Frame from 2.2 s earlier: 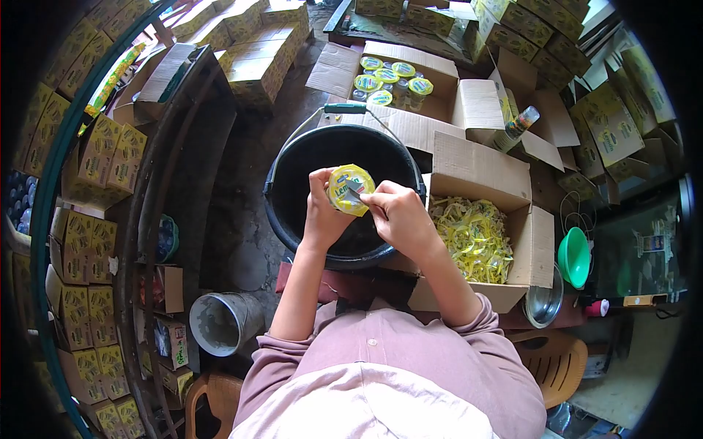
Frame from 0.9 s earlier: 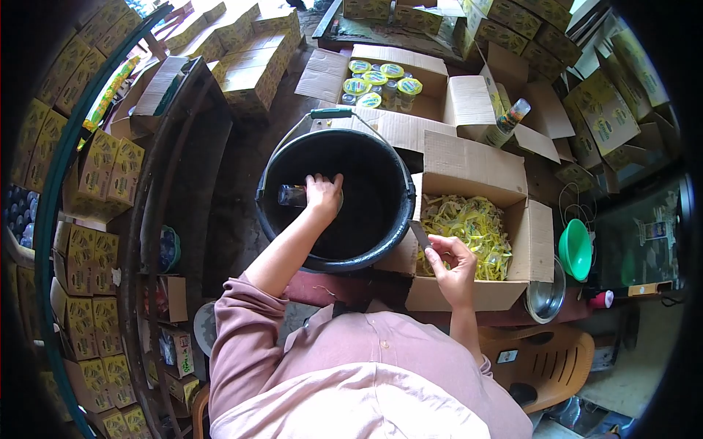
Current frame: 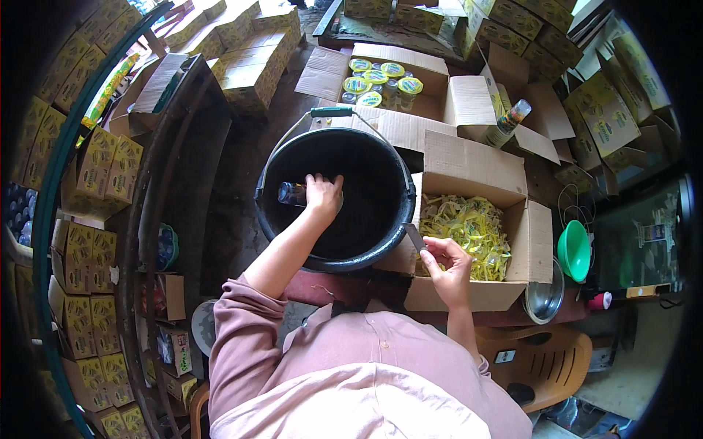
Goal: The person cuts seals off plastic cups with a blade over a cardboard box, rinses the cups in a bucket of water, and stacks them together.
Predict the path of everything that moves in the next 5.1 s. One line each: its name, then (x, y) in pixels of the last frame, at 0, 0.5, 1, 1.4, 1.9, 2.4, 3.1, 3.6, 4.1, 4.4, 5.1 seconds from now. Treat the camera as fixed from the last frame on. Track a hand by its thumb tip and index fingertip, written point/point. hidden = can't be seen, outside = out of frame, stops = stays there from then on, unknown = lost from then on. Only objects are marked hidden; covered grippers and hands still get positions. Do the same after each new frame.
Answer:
clear plastic cup with yellow rim: (308, 195) (310, 197) (308, 173) (319, 205) (319, 233) (324, 222) (325, 210) (343, 197) (349, 191) stops
small metal blade: (416, 238) (413, 239) (415, 236) (421, 237) (430, 236) (437, 236) (438, 231) (432, 216) (387, 193) (385, 190) (379, 190)
yellow printed cup seal: hidden hidden (340, 171) (346, 205) (337, 238) (342, 227) (344, 211) (361, 188) stops
left hand: (328, 206)/(335, 180) (327, 206)/(336, 182) (325, 176)/(326, 154) (341, 222)/(331, 197) (322, 255)/(318, 237) (328, 248)/(322, 226) (330, 239)/(323, 213) (351, 210)/(350, 179) (365, 213)/(350, 165) (361, 215)/(348, 166) (356, 210)/(346, 167)
right hand: (424, 253)/(425, 240) (422, 252)/(422, 240) (424, 251)/(425, 238) (430, 252)/(431, 239) (437, 253)/(438, 241) (444, 252)/(447, 239) (444, 248)/(447, 236) (433, 237)/(440, 218) (415, 206)/(404, 194) (410, 202)/(400, 190) (402, 202)/(394, 191)

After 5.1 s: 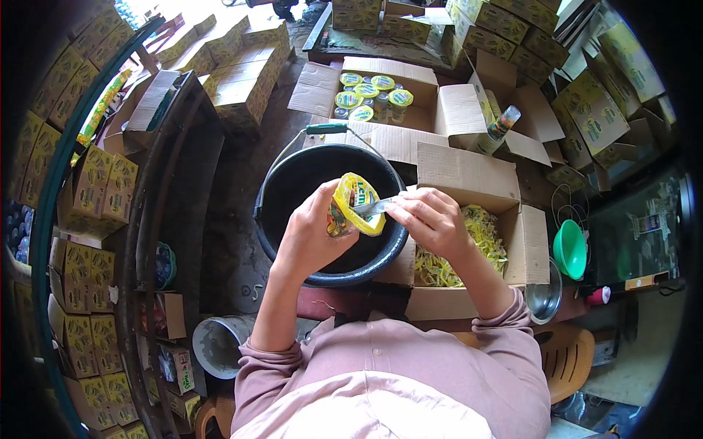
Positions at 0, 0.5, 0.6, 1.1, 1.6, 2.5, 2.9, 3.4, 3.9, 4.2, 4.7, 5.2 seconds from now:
clear plastic cup with yellow rim: (347, 210) (350, 212) (351, 214) (357, 219) (361, 229) (362, 217) (367, 238) (363, 252) (362, 226) (369, 235) (379, 265) (398, 256)
small metal blade: (377, 207) (377, 209) (377, 211) (386, 206) (399, 197) (405, 181) (404, 185) (403, 187) (412, 186) (411, 187) (411, 199) (461, 202)
yellow printed cup seal: (360, 203) (361, 202) (363, 204) (369, 208) (375, 218) (373, 209) (384, 222) (383, 235) (373, 218) (377, 224) (393, 250) (467, 228)
left hand: (356, 227)/(344, 186) (364, 230)/(349, 193) (367, 233)/(351, 195) (370, 241)/(359, 199) (370, 256)/(373, 216) (382, 233)/(369, 194) (383, 260)/(389, 225) (362, 276)/(390, 256) (379, 250)/(376, 199) (386, 261)/(389, 218) (381, 294)/(399, 281) (401, 288)/(421, 262)
right hand: (399, 218)/(392, 208) (393, 210)/(386, 191) (392, 214)/(383, 190) (393, 209)/(388, 186) (392, 216)/(386, 191) (391, 202)/(380, 176) (393, 212)/(382, 186) (391, 220)/(386, 206) (396, 205)/(385, 174) (399, 210)/(388, 181) (400, 233)/(393, 219) (465, 208)/(469, 201)

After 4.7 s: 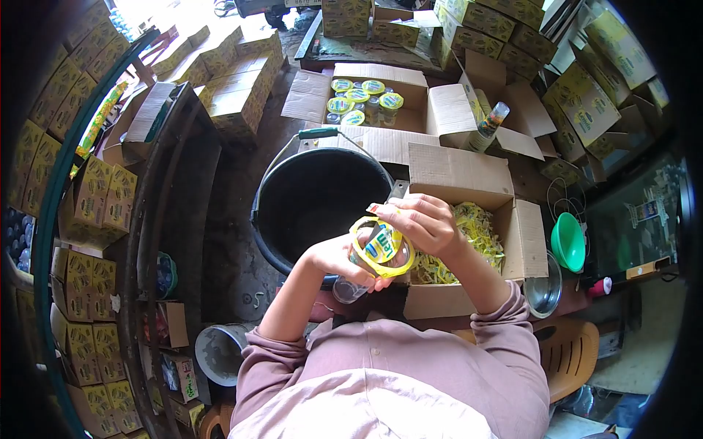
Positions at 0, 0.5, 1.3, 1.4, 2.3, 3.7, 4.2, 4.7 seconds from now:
clear plastic cup with yellow rim: (370, 258) (388, 249) (364, 212) (361, 200) (346, 188) (346, 199) (349, 201) (352, 207)
small metal blade: (398, 192) (448, 194) (469, 212) (465, 200) (459, 231) (377, 187) stops
yellow printed cup seal: (382, 243) (456, 220) hidden hidden hidden hidden hidden hidden
left hand: (373, 286)/(390, 273) (393, 280)/(411, 255) (382, 234)/(376, 191) (374, 226)/(365, 178) (363, 205)/(341, 171) (366, 216)/(340, 174) (368, 221)/(342, 175) (369, 229)/(344, 176)
right hand: (389, 226)/(380, 211) (453, 200)/(456, 193) (476, 224)/(476, 208) (466, 213)/(466, 199) (457, 238)/(461, 228) (377, 200)/(381, 192) (379, 200)/(380, 190) (383, 201)/(383, 188)

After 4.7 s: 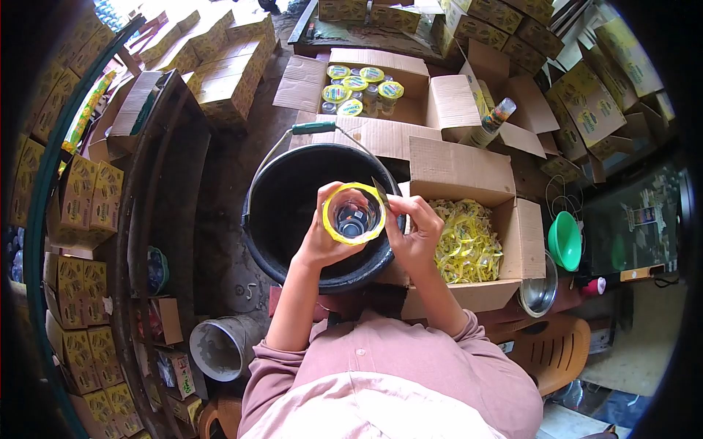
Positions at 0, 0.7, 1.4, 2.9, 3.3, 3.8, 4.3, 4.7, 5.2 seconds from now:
clear plastic cup with yellow rim: (354, 215) (353, 213) (355, 216) (504, 271) (501, 249) (497, 240) stops
small metal blade: (382, 195) (383, 198) (385, 197) (532, 256) (529, 234) (522, 230) (521, 227) (518, 223) (517, 218)
left hand: (371, 239)/(345, 182) (371, 236)/(346, 181) (367, 241)/(352, 187) (507, 287)/(514, 254) (506, 270)/(510, 233) (501, 264)/(497, 219) (504, 254)/(497, 214) (498, 257)/(498, 212) (500, 260)/(500, 220)
right hand: (387, 210)/(388, 197) (386, 213)/(389, 203) (389, 212)/(392, 201) (527, 267)/(537, 261) (524, 247)/(534, 240) (518, 241)/(525, 235) (516, 241)/(524, 236) (515, 235)/(523, 231) (514, 231)/(522, 226)

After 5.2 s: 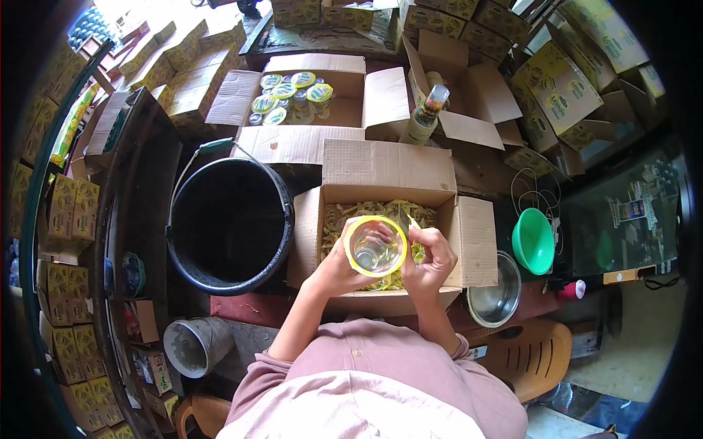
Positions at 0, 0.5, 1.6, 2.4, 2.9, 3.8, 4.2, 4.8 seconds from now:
clear plastic cup with yellow rim: (373, 247) (372, 249) (368, 244) (363, 229) (360, 229) (361, 230) (364, 232) (367, 244)
left hand: (387, 271)/(379, 225) (383, 272)/(379, 225) (378, 274)/(365, 220) (376, 256)/(363, 207) (373, 255)/(359, 208) (372, 256)/(360, 211) (374, 258)/(361, 211) (372, 270)/(375, 228)

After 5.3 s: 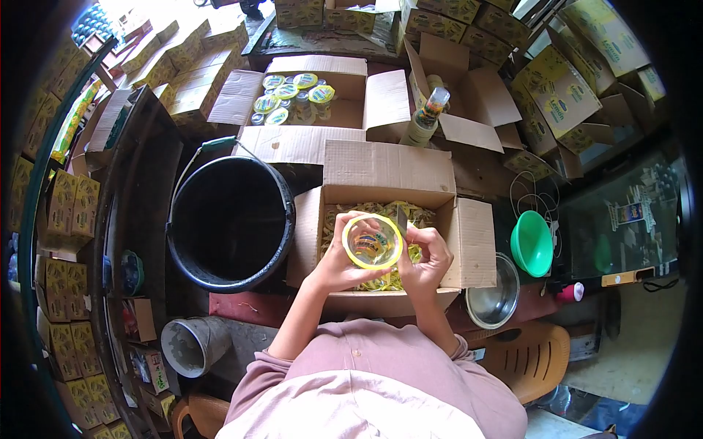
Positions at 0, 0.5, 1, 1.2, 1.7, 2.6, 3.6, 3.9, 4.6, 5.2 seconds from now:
left hand: (388, 273)/(368, 217) (384, 267)/(374, 223) (380, 275)/(381, 226) (378, 271)/(377, 224) (391, 266)/(368, 219) (378, 265)/(362, 219) (374, 278)/(377, 235) (386, 272)/(376, 226) (377, 272)/(372, 229) (376, 275)/(372, 229)

